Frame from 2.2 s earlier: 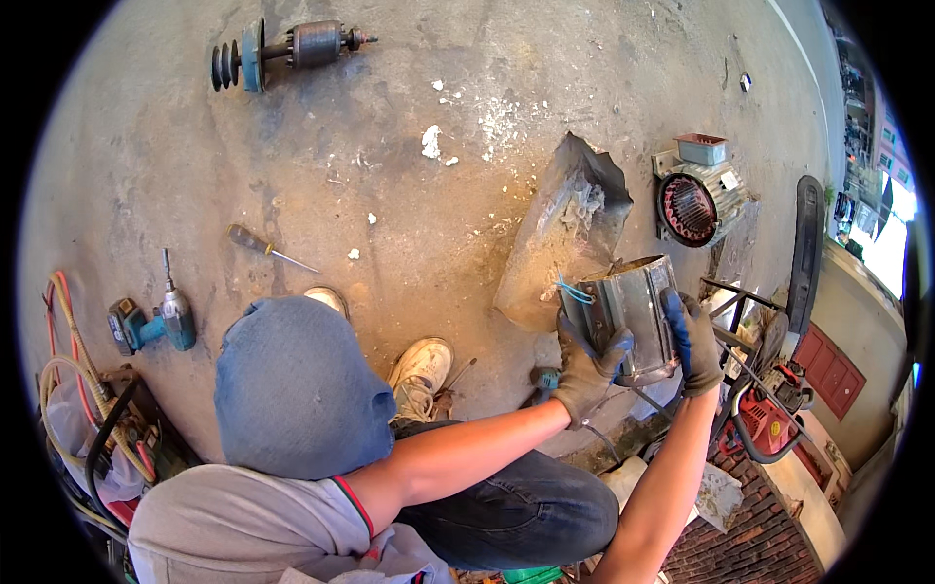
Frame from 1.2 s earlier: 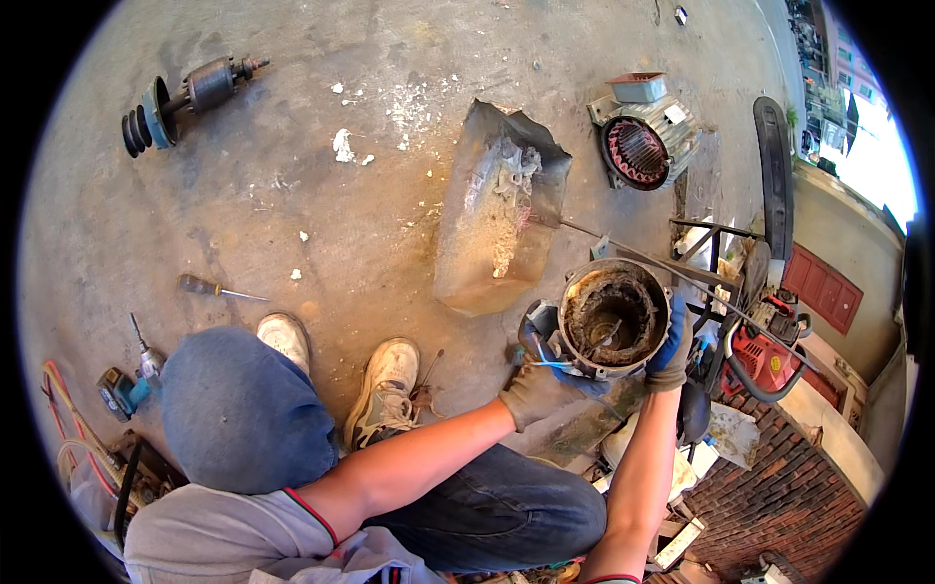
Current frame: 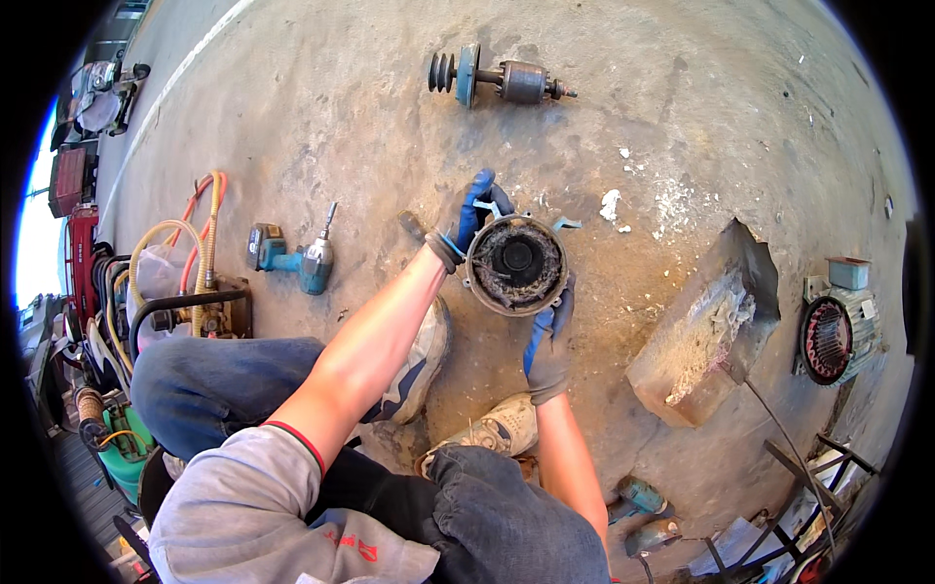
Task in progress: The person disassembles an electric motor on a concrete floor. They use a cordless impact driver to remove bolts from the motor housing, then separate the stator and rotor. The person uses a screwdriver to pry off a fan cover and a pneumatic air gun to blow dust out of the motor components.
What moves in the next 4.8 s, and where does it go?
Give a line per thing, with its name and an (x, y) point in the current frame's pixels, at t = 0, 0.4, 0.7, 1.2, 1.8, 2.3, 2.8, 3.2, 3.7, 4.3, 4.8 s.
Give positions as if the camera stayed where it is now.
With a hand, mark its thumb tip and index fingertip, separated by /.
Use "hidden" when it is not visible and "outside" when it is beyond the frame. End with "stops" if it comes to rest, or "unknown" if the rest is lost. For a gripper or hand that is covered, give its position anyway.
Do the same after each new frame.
black and yellow screwdriver: (416, 229) (440, 228) (391, 229) (523, 324) (542, 265) (515, 231) (505, 221) (521, 238) (530, 248) (550, 271) (568, 260)
left hand: (488, 168)/(512, 200) (450, 237)/(462, 224) (384, 232)/(387, 218) (545, 286)/(557, 297) (566, 329)/(567, 333) (569, 325)/(566, 332) (568, 327)/(567, 334) (568, 330)/(568, 334) (565, 339)/(564, 334) (549, 357)/(543, 344) (547, 368)/(540, 353)
right hand: (552, 304)/(569, 272) (548, 313)/(576, 285) (581, 325)/(614, 296) (504, 370)/(564, 293) (584, 277)/(607, 251) (548, 231)/(567, 205) (556, 215)/(566, 192) (564, 234)/(568, 205) (578, 247)/(584, 225) (585, 276)/(589, 250) (597, 266)/(610, 242)

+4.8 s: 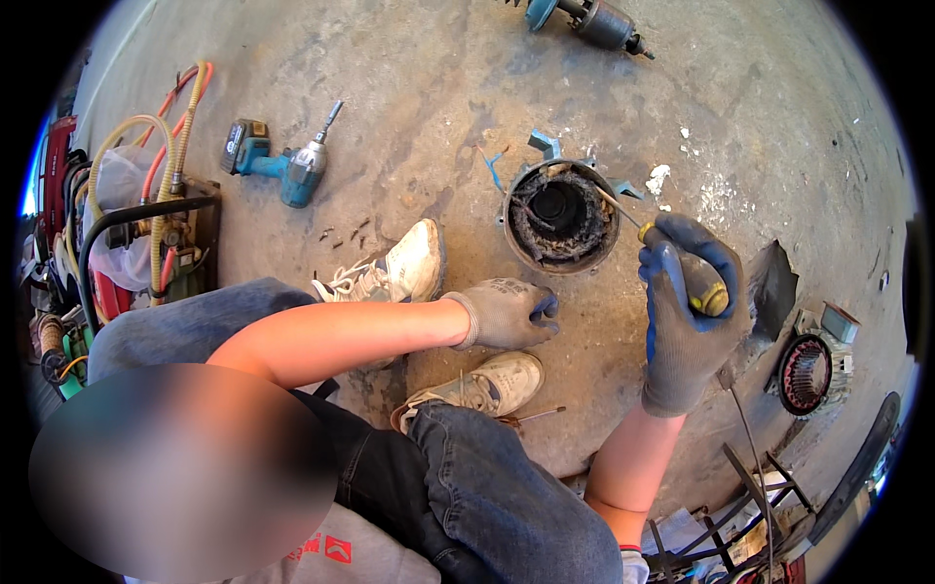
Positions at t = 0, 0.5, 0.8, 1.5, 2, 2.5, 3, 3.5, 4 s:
ribbed blue-grey motor housing with blue wires: (561, 216) (561, 216) (561, 216) (586, 215) (771, 438) (726, 425) (719, 432) (718, 449) (722, 443)
black and yellow screwdriver: (657, 242) (659, 211) (613, 344) (529, 275) (480, 236) stops
left hand: (552, 331)/(541, 310) (538, 301)/(529, 283) (476, 219)/(489, 220) (540, 93)/(581, 140) (761, 386)/(752, 336) (729, 432)/(681, 430) (718, 444)/(676, 423) (724, 448)/(666, 434) (719, 434)/(684, 433)
right hand: (663, 248)/(683, 228) (651, 214)/(668, 181) (643, 338)/(645, 318) (526, 268)/(632, 222) (766, 494)/(769, 442) (770, 395)/(748, 400) (769, 404)/(753, 411) (760, 424)/(746, 425) (772, 433)/(751, 420)

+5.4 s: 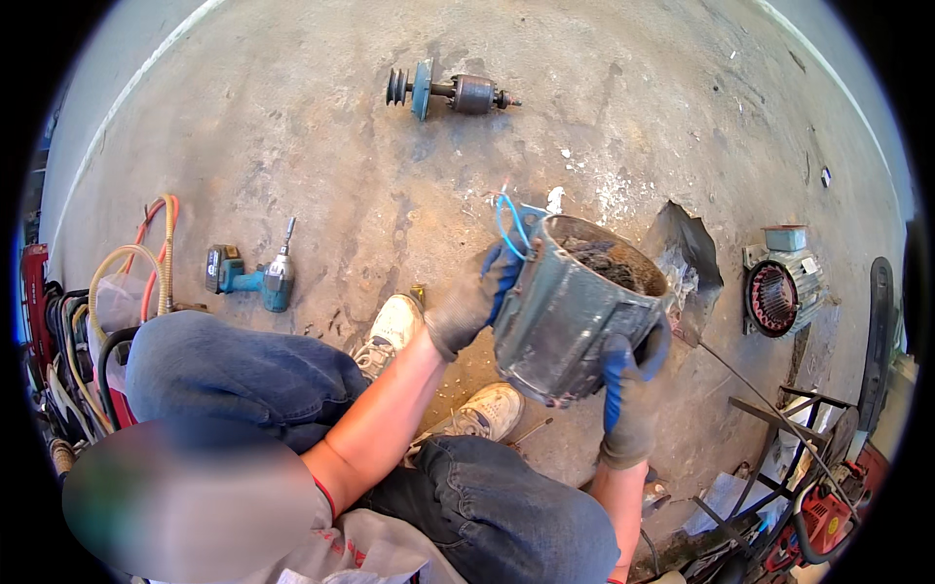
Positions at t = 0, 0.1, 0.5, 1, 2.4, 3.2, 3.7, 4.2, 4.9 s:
ribbed blue-grey motor housing with blue wires: (577, 310) (517, 287) (410, 227) (353, 239) (358, 227) (360, 223) stops
large white debris chunk: (555, 200) (555, 200) (555, 200) (555, 200) (542, 241) (541, 240) (695, 314) hidden hidden
left hand: (518, 257)/(529, 248) (466, 235)/(482, 224) (377, 185)/(384, 184) (333, 181)/(355, 180) (349, 183)/(362, 173) (340, 180)/(357, 175) (355, 185)/(366, 171) (355, 179)/(370, 173) (341, 192)/(348, 185)
right hand: (609, 333)/(636, 297) (534, 326)/(571, 274) (398, 273)/(439, 205) (472, 191)/(494, 170) (544, 269)/(565, 241) (524, 248)/(524, 236) (697, 307)/(709, 299) (515, 267)/(527, 242) (471, 293)/(465, 277)

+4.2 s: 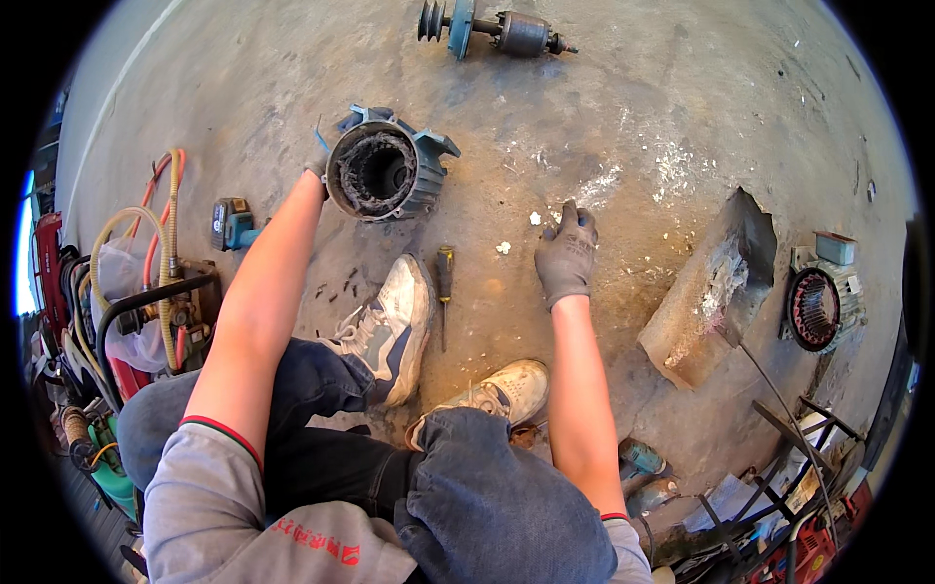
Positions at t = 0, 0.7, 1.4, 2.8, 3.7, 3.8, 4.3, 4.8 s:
left hand: (370, 125)/(388, 117) (355, 139)/(364, 131) (361, 143)/(367, 137) (293, 161)/(307, 128) (370, 257)/(334, 164) (370, 253)/(337, 163) (381, 242)/(372, 160) (389, 232)/(378, 152)
right hand: (550, 230)/(566, 203) (498, 255)/(493, 237) (742, 315)/(755, 302) (685, 336)/(702, 315) (464, 295)/(478, 267) (462, 294)/(475, 266) (456, 300)/(467, 275) (453, 301)/(464, 278)

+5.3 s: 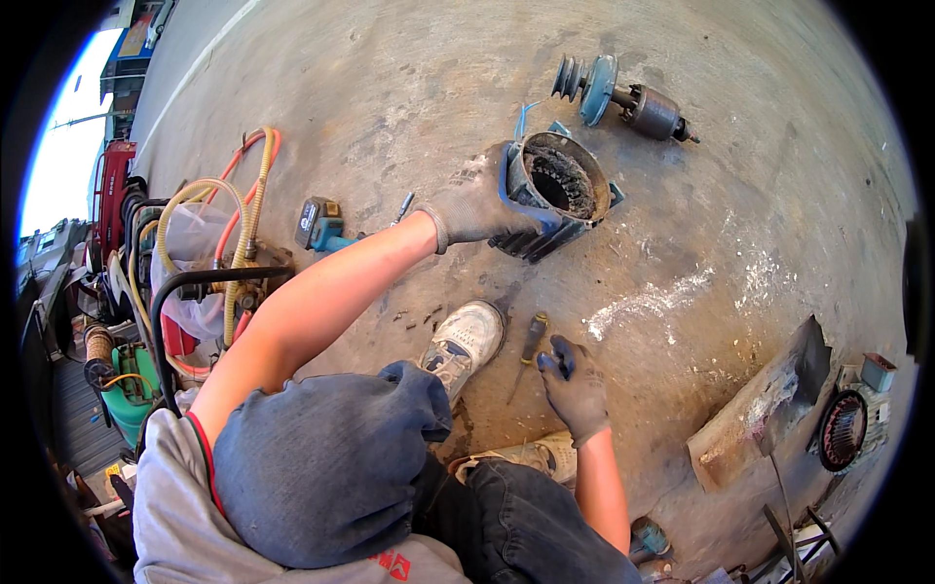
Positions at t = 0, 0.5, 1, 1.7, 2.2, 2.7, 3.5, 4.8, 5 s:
black and yellow screwdriver: (529, 353) (529, 353) (529, 353) (529, 353) (529, 353) (529, 353) (529, 353) (673, 241) (663, 242)
left hand: (548, 230)/(518, 149) (549, 239)/(528, 145) (541, 239)/(523, 140) (559, 172)/(517, 159) (534, 141)/(522, 155) (475, 144)/(482, 143) (341, 224)/(350, 224) (546, 257)/(595, 176) (545, 258)/(595, 179)
right hand: (542, 359)/(556, 340) (543, 359)/(558, 339) (546, 355)/(562, 334) (560, 367)/(577, 348) (601, 510)/(590, 520) (509, 520)/(506, 524) (591, 411)/(605, 394) (699, 234)/(730, 226) (689, 225)/(710, 226)

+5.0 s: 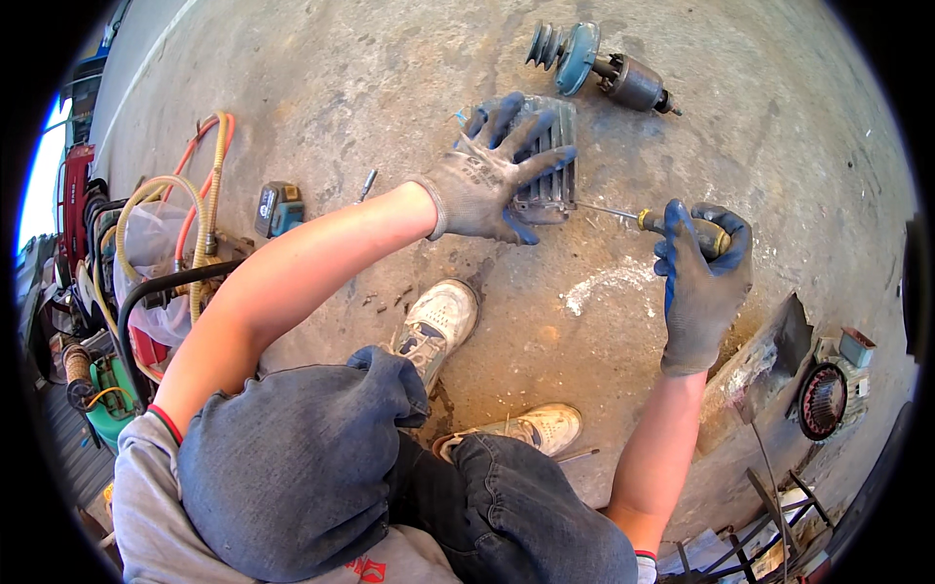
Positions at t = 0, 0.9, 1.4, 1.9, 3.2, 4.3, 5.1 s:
black and yellow screwdriver: (654, 223) (639, 171) (629, 337) (637, 333) (601, 301) stops
round dark motor end cover: (541, 213) (541, 213) (541, 213) (541, 213) (552, 252) (766, 159) (733, 106)
brass air blow gun with hose: (543, 469) (543, 469) (543, 469) (543, 469) (543, 469) (761, 341) (750, 272)
left hand: (520, 233)/(575, 150) (579, 167)/(591, 132) (579, 147)/(584, 105) (489, 222)/(482, 210) (526, 247)/(548, 217) (815, 150)/(772, 130) (779, 84)/(751, 96)
right hand: (679, 204)/(700, 204) (613, 170)/(625, 178) (654, 326)/(659, 320) (602, 344)/(615, 325) (582, 459)/(602, 452) (774, 360)/(747, 332) (773, 284)/(743, 265)

